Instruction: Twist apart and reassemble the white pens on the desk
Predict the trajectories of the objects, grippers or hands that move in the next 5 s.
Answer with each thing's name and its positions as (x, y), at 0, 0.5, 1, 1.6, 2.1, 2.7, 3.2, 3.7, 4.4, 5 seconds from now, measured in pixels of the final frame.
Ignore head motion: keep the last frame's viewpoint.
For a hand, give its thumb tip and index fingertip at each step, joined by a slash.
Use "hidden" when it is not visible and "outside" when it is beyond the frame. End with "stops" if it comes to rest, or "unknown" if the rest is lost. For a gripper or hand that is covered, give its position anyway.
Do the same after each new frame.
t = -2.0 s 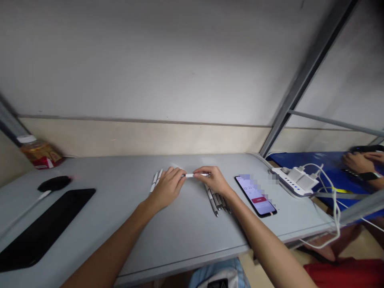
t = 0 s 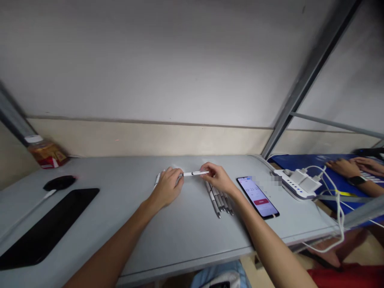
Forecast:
white pen with gray grip: (187, 174) (187, 174) (188, 174) (189, 174) (189, 174) (189, 174) (189, 176) (218, 172) (217, 173) (214, 175)
left hand: (183, 177)/(183, 181) (182, 176)/(183, 181) (183, 177)/(183, 181) (183, 177)/(184, 181) (186, 177)/(186, 181) (183, 176)/(182, 183) (176, 178)/(179, 184) (182, 177)/(182, 178) (162, 177)/(164, 176) (162, 175)/(161, 173)
right hand: (202, 177)/(201, 173) (200, 175)/(200, 178) (201, 176)/(201, 178) (202, 172)/(205, 182) (202, 172)/(203, 177) (199, 176)/(196, 172) (197, 177)/(197, 180) (217, 157)/(213, 155) (214, 158)/(210, 153) (211, 161)/(207, 157)

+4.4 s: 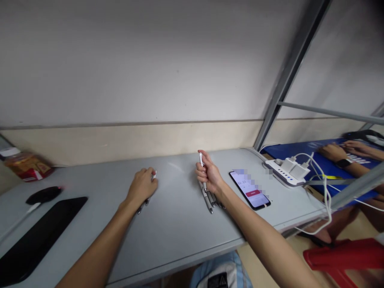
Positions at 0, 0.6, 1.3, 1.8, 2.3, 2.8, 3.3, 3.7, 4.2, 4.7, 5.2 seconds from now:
white pen with gray grip: (203, 171) (199, 173) (195, 184) (197, 195) stops
white pen with gray grip: (151, 188) (151, 188) (151, 189) (151, 189) (151, 188) (158, 178) (172, 176) (171, 173) (173, 172) (173, 174) (171, 175)
left hand: (153, 179)/(156, 178) (152, 177)/(153, 175) (157, 179)/(154, 176) (158, 178)/(154, 175) (157, 180)/(152, 179) (166, 175)/(165, 179) (179, 178)/(181, 176) (176, 177)/(179, 175) (174, 176)/(177, 178) (173, 177)/(175, 181) (167, 178)/(170, 183)
right hand: (202, 156)/(199, 151) (199, 159)/(195, 154) (190, 175)/(190, 169) (188, 186)/(192, 177) (194, 188)/(193, 175) (198, 165)/(198, 159) (190, 171)/(194, 180) (191, 166)/(193, 180) (192, 166)/(192, 179) (191, 167)/(195, 181) (189, 171)/(193, 181)

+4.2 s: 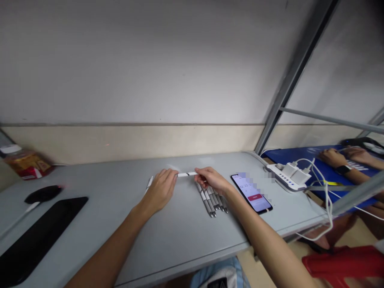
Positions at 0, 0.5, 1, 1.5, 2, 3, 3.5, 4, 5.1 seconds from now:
left hand: (177, 179)/(179, 180) (177, 179)/(178, 183) (170, 180)/(172, 185) (173, 179)/(170, 187) (173, 179)/(174, 182) (172, 178)/(172, 184) (174, 179)/(172, 187) (176, 183)/(176, 184) (177, 180)/(177, 185)
right hand: (196, 168)/(196, 182) (195, 170)/(198, 184) (193, 174)/(196, 183) (190, 177)/(190, 181) (192, 172)/(194, 185) (190, 178)/(191, 191) (191, 176)/(190, 178) (191, 181)/(191, 182) (194, 178)/(189, 178)

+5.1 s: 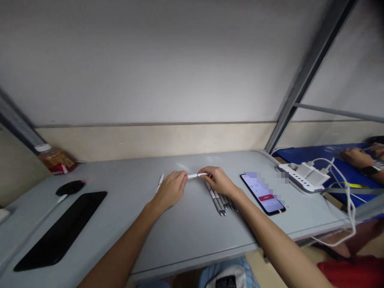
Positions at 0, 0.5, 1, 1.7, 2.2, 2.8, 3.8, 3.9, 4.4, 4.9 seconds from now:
left hand: (187, 177)/(187, 183) (186, 178)/(192, 173) (184, 177)/(189, 175) (189, 180)/(190, 182) stops
right hand: (203, 176)/(199, 176) (211, 172)/(206, 169) (210, 171)/(203, 169) (204, 176)/(198, 175) (201, 176)/(198, 179) (203, 175)/(203, 174) (204, 173)/(206, 181) (204, 173)/(205, 180) (203, 178)/(201, 173) (203, 178)/(202, 174)

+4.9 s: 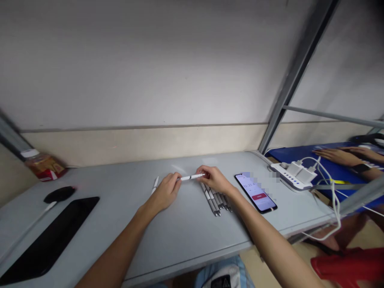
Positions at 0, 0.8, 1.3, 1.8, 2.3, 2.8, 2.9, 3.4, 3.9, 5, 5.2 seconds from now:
white pen with gray grip: (185, 178) (185, 180) (188, 180) (199, 171) (215, 173) (210, 177) (210, 178) (202, 189) (205, 199) stops
white pen with gray grip: (154, 188) (154, 188) (154, 188) (154, 188) (154, 192) (154, 195) (154, 195) (157, 195) (159, 193) (189, 176) (187, 178)
left hand: (181, 180)/(183, 183) (180, 181)/(182, 187) (178, 181)/(181, 184) (182, 180)/(182, 184) (165, 177)/(163, 177) (159, 181)/(153, 184) (159, 182)/(153, 185) (164, 182)/(159, 185) (168, 180)/(163, 185) (182, 179)/(182, 183) (178, 179)/(179, 185)
right hand: (198, 180)/(197, 176) (198, 175)/(204, 185) (199, 175)/(208, 184) (207, 161)/(207, 166) (214, 157)/(214, 155) (208, 161)/(207, 159) (208, 160)/(207, 161) (194, 178)/(196, 175) (194, 191)/(197, 180) (198, 170)/(202, 183) (197, 173)/(201, 184)

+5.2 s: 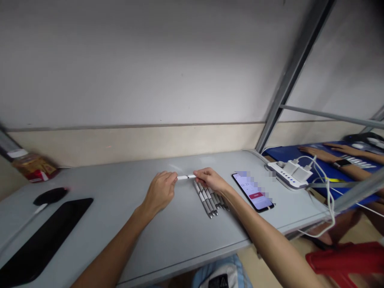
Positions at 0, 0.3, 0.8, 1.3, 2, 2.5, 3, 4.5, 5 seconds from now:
left hand: (174, 179)/(176, 185) (175, 177)/(175, 184) (179, 180)/(180, 180) (179, 181)/(179, 186) (180, 181)/(179, 186) (176, 179)/(181, 177) (175, 178)/(179, 177) (176, 178)/(177, 183) (175, 179)/(178, 183)
right hand: (194, 172)/(198, 183) (192, 175)/(191, 175) (192, 177)/(192, 176) (192, 179)/(190, 177) (193, 181)/(189, 179) (202, 173)/(197, 171) (201, 172)/(196, 170) (194, 174)/(194, 179) (192, 179)/(193, 177)

